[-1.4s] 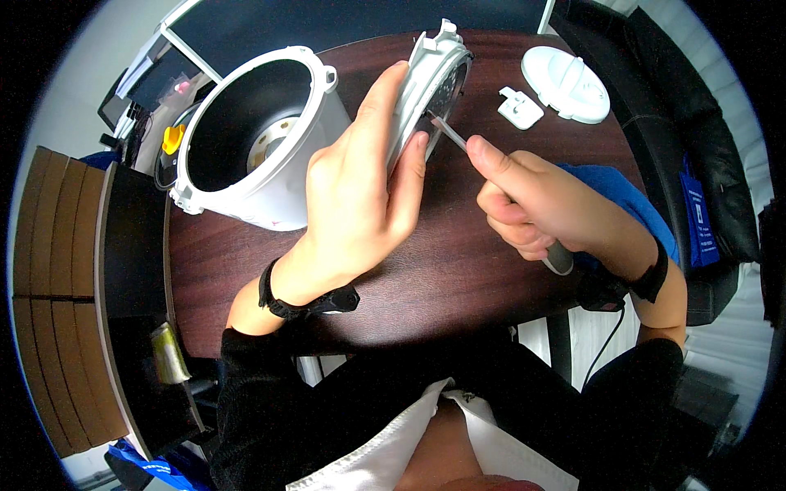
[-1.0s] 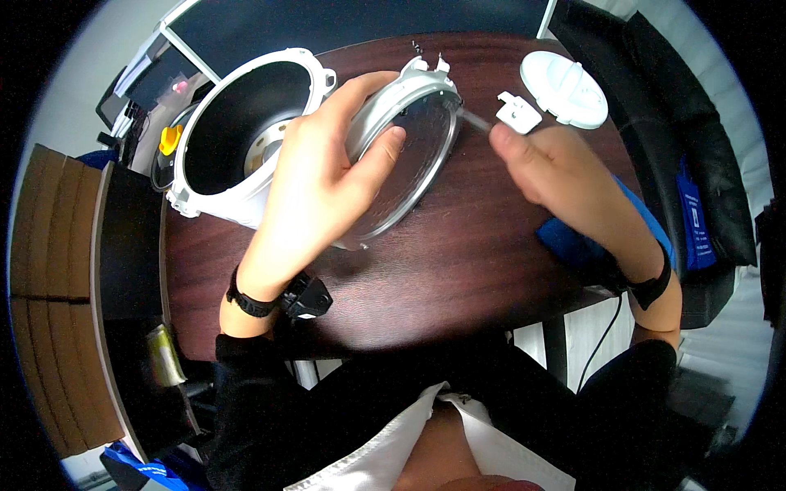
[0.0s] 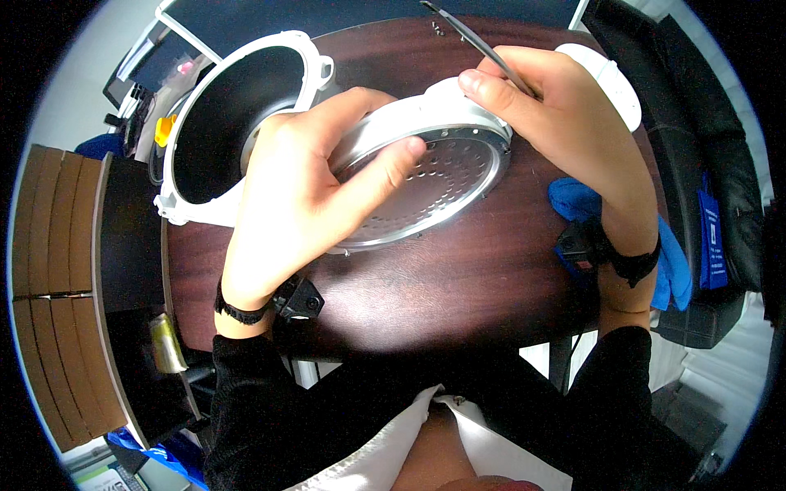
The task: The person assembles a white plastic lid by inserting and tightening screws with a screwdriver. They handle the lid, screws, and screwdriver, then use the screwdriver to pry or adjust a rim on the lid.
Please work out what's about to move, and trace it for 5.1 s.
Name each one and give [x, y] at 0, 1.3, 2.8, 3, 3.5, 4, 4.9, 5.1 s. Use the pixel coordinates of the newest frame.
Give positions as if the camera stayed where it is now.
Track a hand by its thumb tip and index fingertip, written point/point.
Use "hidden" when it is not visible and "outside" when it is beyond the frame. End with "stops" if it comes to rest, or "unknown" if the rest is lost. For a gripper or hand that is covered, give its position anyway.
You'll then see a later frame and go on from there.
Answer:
white rice cooker lid with metal inner plate: [411, 169] [465, 135] [414, 133] [406, 123] [355, 83] [378, 104] [361, 96] [348, 87]
flat screwdriver with grey handle: [522, 86] [575, 75] [536, 129] [533, 134] [481, 150] [522, 126] [488, 128] [484, 157]
left hand: [412, 150]/[387, 127] [441, 160]/[425, 100] [412, 141]/[388, 84] [412, 145]/[383, 84] [371, 112]/[325, 50] [389, 125]/[355, 61] [372, 116]/[338, 54] [365, 115]/[327, 48]
right hand: [463, 85]/[481, 99] [518, 109]/[506, 57] [503, 129]/[559, 154] [497, 133]/[548, 163] [449, 106]/[505, 192] [481, 124]/[535, 156] [454, 115]/[514, 187] [447, 110]/[511, 203]

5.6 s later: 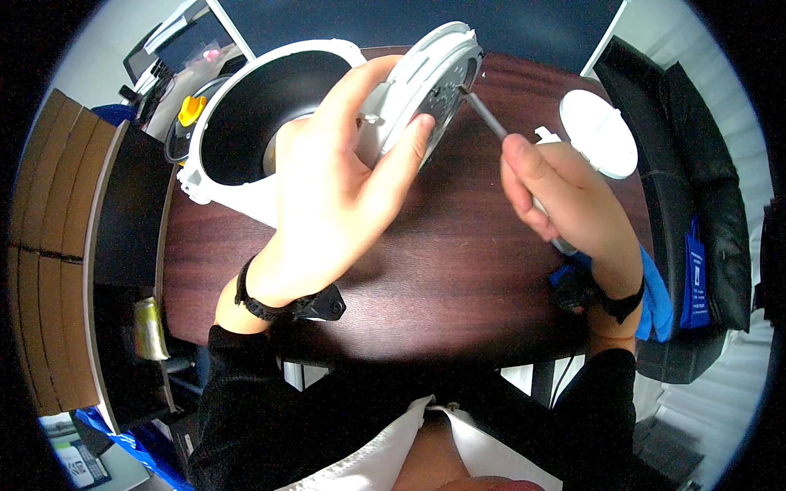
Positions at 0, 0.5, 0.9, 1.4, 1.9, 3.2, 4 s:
white rice cooker lid with metal inner plate: [420, 108] [426, 150] [425, 168] [414, 136] [417, 110] [419, 138] [418, 142]
flat screwdriver with grey handle: [522, 166] [530, 161] [534, 166] [503, 186] [511, 182] [499, 182] [515, 155]
left hand: [420, 122]/[400, 66] [427, 134]/[411, 92] [429, 158]/[413, 108] [421, 149]/[400, 96] [429, 133]/[409, 73] [425, 143]/[408, 94] [417, 132]/[402, 85]
right hand: [499, 137]/[530, 211] [496, 157]/[535, 187] [510, 163]/[550, 185] [473, 160]/[520, 224] [484, 147]/[522, 220] [471, 155]/[520, 229] [482, 152]/[510, 188]

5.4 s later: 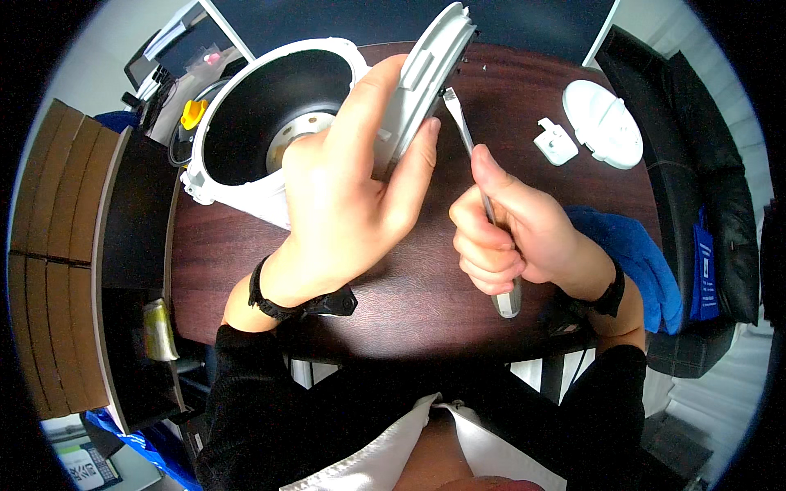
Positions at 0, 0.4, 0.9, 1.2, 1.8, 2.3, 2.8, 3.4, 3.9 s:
white rice cooker lid with metal inner plate: [418, 101] [411, 95] [409, 167] [408, 180] [408, 188] [415, 189] [420, 177] [421, 187] [420, 189]
flat screwdriver with grey handle: [485, 199] [514, 171] [523, 169] [525, 172] [534, 178] [544, 184] [540, 188] [531, 232] [545, 206]
left hand: [429, 128]/[406, 55] [420, 119]/[387, 49] [419, 153]/[402, 102] [426, 168]/[412, 117] [421, 178]/[414, 128] [429, 187]/[427, 132] [429, 189]/[426, 137] [429, 196]/[429, 147] [431, 197]/[430, 148]
right hand: [475, 138]/[510, 237] [490, 141]/[521, 223] [493, 163]/[538, 192] [495, 167]/[543, 196] [502, 175]/[553, 203] [520, 183]/[566, 203] [505, 188]/[557, 220] [502, 203]/[556, 269] [514, 205]/[563, 234]

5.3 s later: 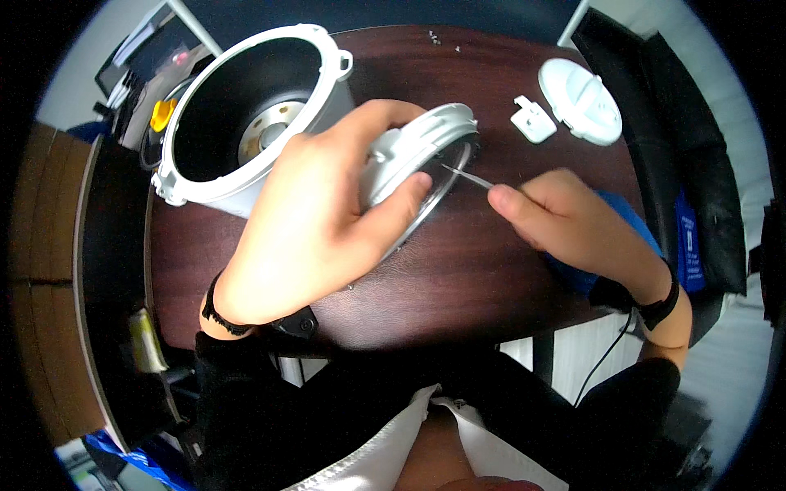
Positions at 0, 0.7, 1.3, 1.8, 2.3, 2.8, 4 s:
white rice cooker lid with metal inner plate: [408, 178] [405, 183] [403, 190] [407, 191] [436, 165] [445, 120] [481, 95]
flat screwdriver with grey handle: [518, 200] [524, 185] [510, 189] [510, 202] [574, 151] [588, 86] [608, 57]
left hand: [418, 182]/[416, 120] [406, 180]/[399, 131] [411, 182]/[401, 119] [419, 173]/[412, 124] [415, 134]/[406, 76] [400, 85]/[379, 67] [420, 156]/[381, 29]
right hand: [486, 190]/[538, 238] [490, 182]/[539, 212] [469, 187]/[528, 227] [472, 188]/[528, 247] [538, 129]/[540, 130] [534, 74]/[537, 96] [567, 33]/[557, 52]

